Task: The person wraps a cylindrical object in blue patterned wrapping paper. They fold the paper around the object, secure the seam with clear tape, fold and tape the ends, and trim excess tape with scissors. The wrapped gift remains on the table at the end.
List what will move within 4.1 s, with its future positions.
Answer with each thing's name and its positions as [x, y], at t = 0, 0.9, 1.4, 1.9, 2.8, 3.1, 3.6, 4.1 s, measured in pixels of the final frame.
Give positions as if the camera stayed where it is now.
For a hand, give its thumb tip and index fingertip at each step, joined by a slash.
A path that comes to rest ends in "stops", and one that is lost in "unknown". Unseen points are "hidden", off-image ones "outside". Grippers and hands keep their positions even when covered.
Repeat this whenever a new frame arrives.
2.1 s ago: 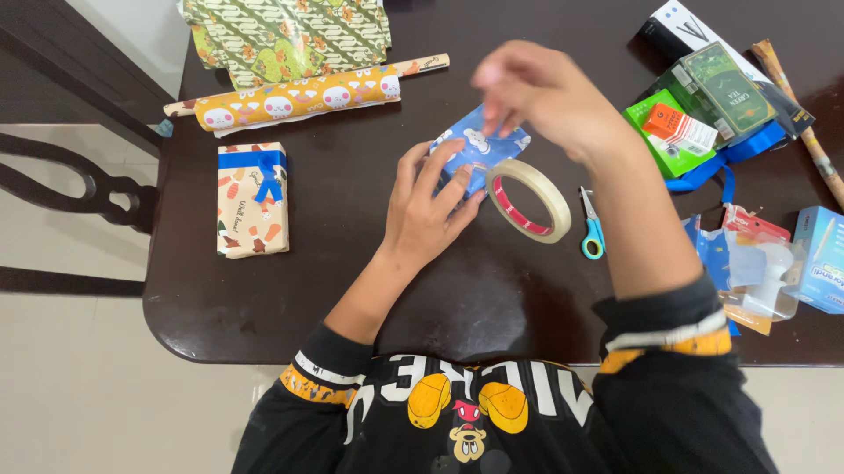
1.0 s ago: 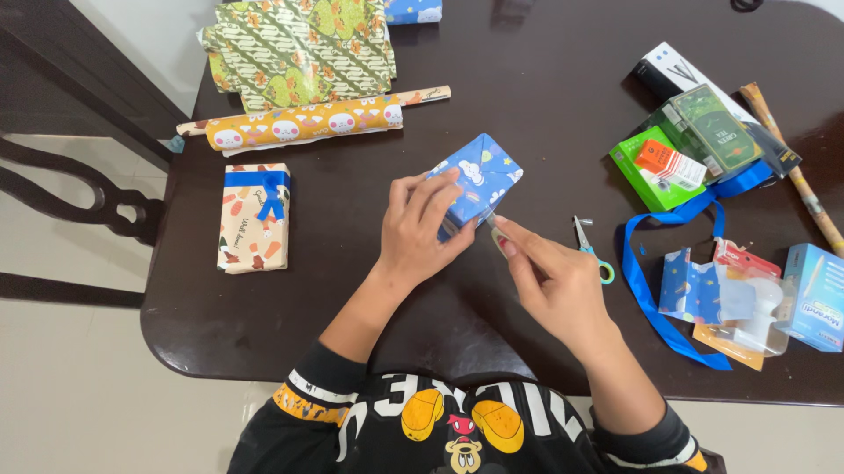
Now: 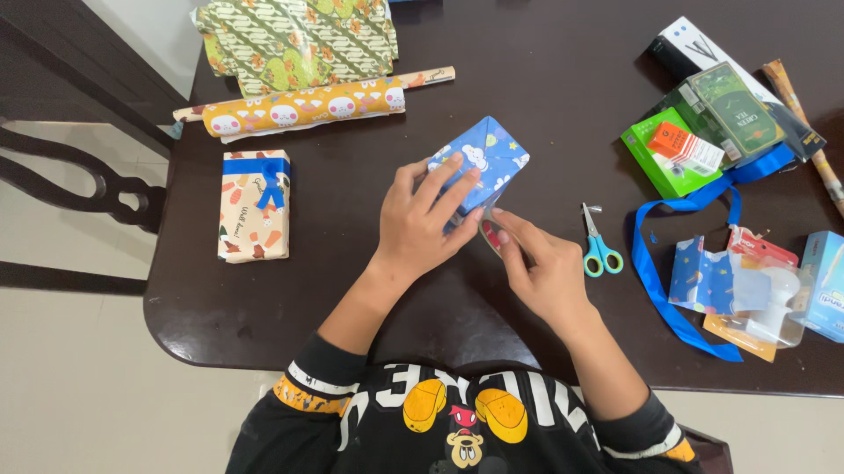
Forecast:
roll of clear tape: [496, 238] [500, 241] [507, 246] [500, 244] [457, 252] [456, 251] [448, 254] [447, 259]
teal-handled scissors: [596, 244] [596, 244] [596, 244] [596, 244] [586, 240] [575, 255] [540, 246] [512, 211]
left hand: [476, 206]/[476, 172] [489, 200]/[459, 163] [501, 211]/[474, 164] [496, 207]/[474, 175] [442, 192]/[429, 154] [456, 215]/[445, 201] [459, 207]/[461, 209] [460, 218]/[459, 218]
right hand: [503, 234]/[499, 213] [503, 239]/[502, 222] [500, 241]/[499, 226] [497, 239]/[493, 223] [586, 257]/[596, 245] [577, 277]/[591, 260] [576, 275]/[545, 248] [558, 223]/[528, 211]

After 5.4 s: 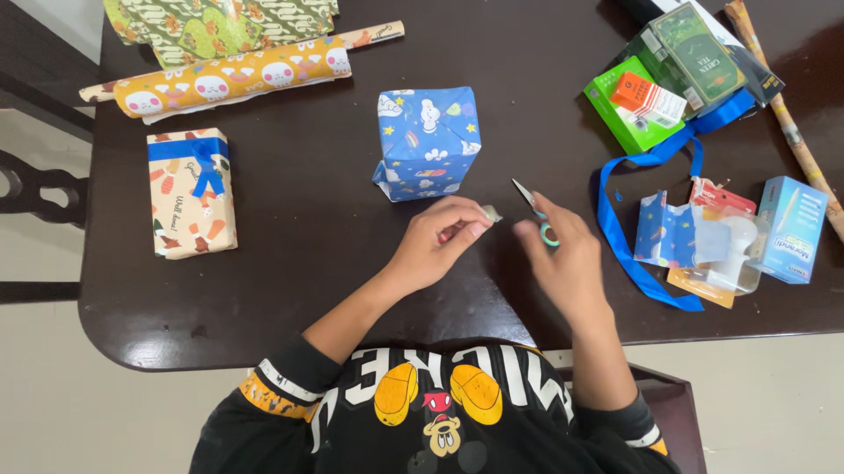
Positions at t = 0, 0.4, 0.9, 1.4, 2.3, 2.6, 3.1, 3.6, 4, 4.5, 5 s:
roll of clear tape: [475, 221] [521, 241] [590, 172] [583, 166] [491, 232] [491, 249] [515, 253] [507, 271] [493, 276] [493, 241] [488, 233]
teal-handled scissors: [538, 215] [568, 199] stops
left hand: [478, 228]/[486, 224] [475, 223]/[479, 176] [485, 243]/[499, 201] [490, 258]/[511, 218] [473, 222]/[472, 208] [476, 231]/[474, 218] [496, 245]/[486, 235] [527, 268]/[529, 219] [504, 253]/[519, 252] [489, 223]/[494, 231] [466, 213]/[480, 219]
right hand: [523, 231]/[538, 199] [525, 224]/[517, 213] [599, 185]/[628, 151] [600, 148]/[612, 127] [521, 216]/[526, 208] [564, 190]/[556, 188] [562, 199]/[559, 185] [535, 202]/[541, 186] [552, 200]/[562, 188] [581, 220]/[582, 209] [550, 237]/[553, 230]

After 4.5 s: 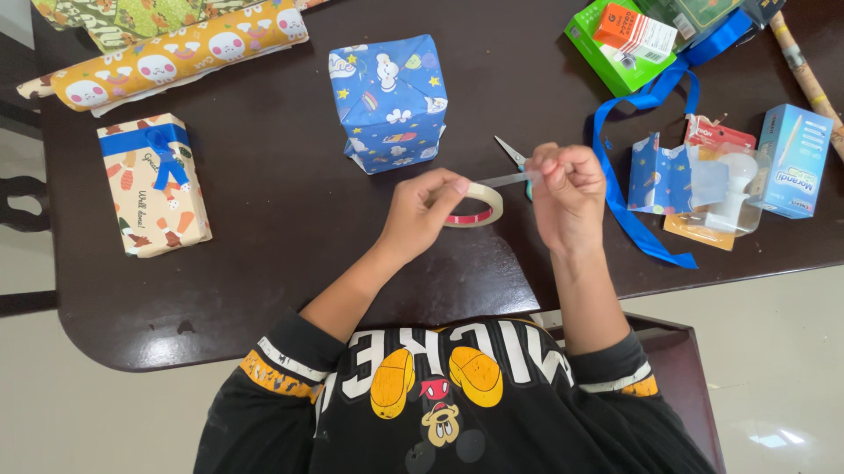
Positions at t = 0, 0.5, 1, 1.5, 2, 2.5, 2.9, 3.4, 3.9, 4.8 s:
roll of clear tape: [467, 204] [461, 196] [473, 203] [466, 195] [460, 196] [454, 183] [454, 179] [452, 166] [485, 167] [463, 194]
left hand: [462, 185]/[469, 191] [434, 176]/[452, 181] [445, 195]/[468, 187] [443, 172]/[467, 213] [454, 190]/[457, 216] [453, 183]/[456, 207] [452, 185]/[462, 198] [479, 217]/[471, 161] [491, 239]/[485, 186] [439, 178]/[455, 177]
right hand: [558, 172]/[559, 160] [528, 193]/[530, 185] [515, 172]/[518, 169] [521, 180]/[528, 173] [531, 166]/[533, 155] [531, 206]/[539, 190] [519, 207]/[526, 182] [505, 182]/[490, 175] [507, 185]/[509, 171] [500, 208]/[497, 187]

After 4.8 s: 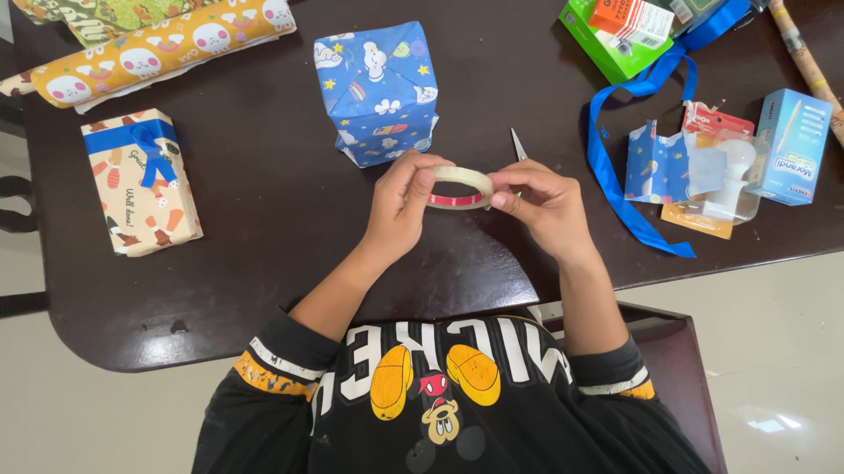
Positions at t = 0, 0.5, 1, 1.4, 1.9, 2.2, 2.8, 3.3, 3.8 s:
roll of clear tape: [456, 187] [453, 204] [448, 199] [451, 196] [450, 181] [451, 176] [442, 169] [440, 173] [444, 179]
teal-handled scissors: [521, 150] [521, 150] [521, 150] [521, 150] [523, 178] [510, 188] [476, 219] [466, 214] [517, 180]
left hand: [431, 172]/[447, 170] [462, 195]/[455, 200] [467, 189]/[465, 188] [469, 193]/[465, 182] [443, 177]/[454, 167] [438, 177]/[448, 163] [434, 172]/[442, 156] [443, 177]/[448, 158] [441, 177]/[439, 137]
right hand: [495, 200]/[491, 179] [473, 214]/[466, 191] [490, 196]/[499, 184] [491, 194]/[498, 176] [535, 202]/[549, 176] [525, 207]/[535, 187] [489, 257]/[492, 212] [486, 244]/[481, 211] [536, 201]/[544, 176]

